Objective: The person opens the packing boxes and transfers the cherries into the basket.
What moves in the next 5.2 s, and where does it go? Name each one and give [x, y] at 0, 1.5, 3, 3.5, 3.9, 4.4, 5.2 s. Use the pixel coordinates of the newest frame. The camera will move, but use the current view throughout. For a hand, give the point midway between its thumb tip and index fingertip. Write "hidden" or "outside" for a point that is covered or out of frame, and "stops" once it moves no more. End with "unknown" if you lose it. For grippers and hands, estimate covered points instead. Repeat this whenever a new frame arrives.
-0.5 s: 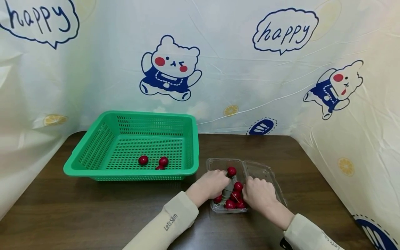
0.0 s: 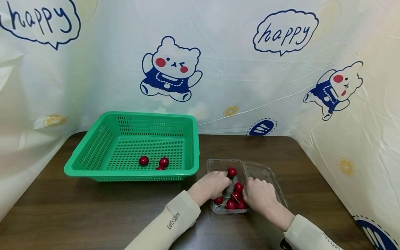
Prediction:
red cherry with stem: hidden hidden hidden [207, 149] [193, 140] [174, 134] [158, 135]
left hand: [218, 190] [222, 187] [215, 160] [201, 154] [192, 144] [173, 138] [156, 138]

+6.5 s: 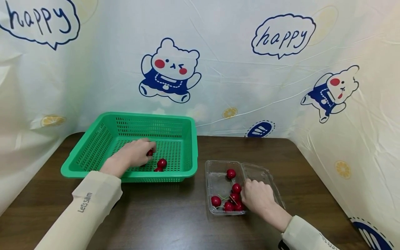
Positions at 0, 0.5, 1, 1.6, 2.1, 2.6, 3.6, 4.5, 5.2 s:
red cherry with stem: [150, 153] [150, 155] [150, 155] [151, 169] stops
left hand: [146, 157] [147, 161] [147, 161] [147, 158] [145, 154] [147, 151] [166, 152] [200, 165] [215, 186]

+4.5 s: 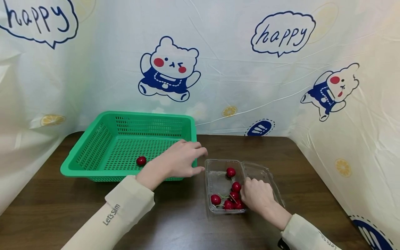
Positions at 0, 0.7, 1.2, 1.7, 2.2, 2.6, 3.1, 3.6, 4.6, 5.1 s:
left hand: [199, 164] [215, 185] [216, 195] [214, 195] [213, 198] [215, 199] [216, 198] [216, 197] [219, 192] [217, 186]

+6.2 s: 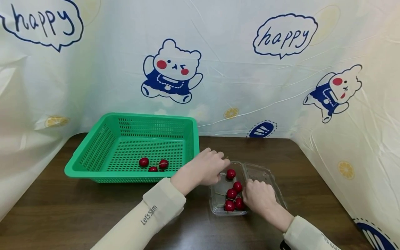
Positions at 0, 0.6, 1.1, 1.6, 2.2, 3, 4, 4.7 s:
red cherry with stem: hidden [208, 154] [192, 147] [178, 142] [166, 142] [154, 154] [152, 157] [153, 157]
left hand: [217, 170] [204, 157] [186, 149] [172, 145] [161, 146] [150, 158] [148, 161] [150, 161]

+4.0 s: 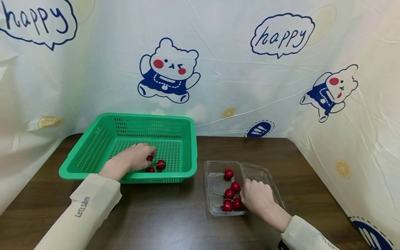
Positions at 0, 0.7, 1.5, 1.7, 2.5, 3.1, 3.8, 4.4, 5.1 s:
left hand: [145, 162] [147, 162] [145, 160] [145, 158] [151, 149] [171, 145] [195, 157] [218, 175] [225, 189]

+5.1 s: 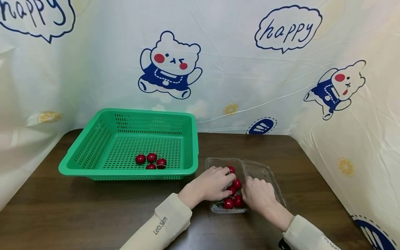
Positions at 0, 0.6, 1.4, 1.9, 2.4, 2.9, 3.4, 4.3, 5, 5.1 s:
red cherry with stem: [231, 190] [232, 192] hidden hidden hidden hidden hidden [223, 167] [213, 157] [212, 154]
left hand: [227, 187] [228, 193] [224, 194] [226, 196] [225, 196] [226, 191] [226, 186] [220, 169] [209, 159] [208, 157]

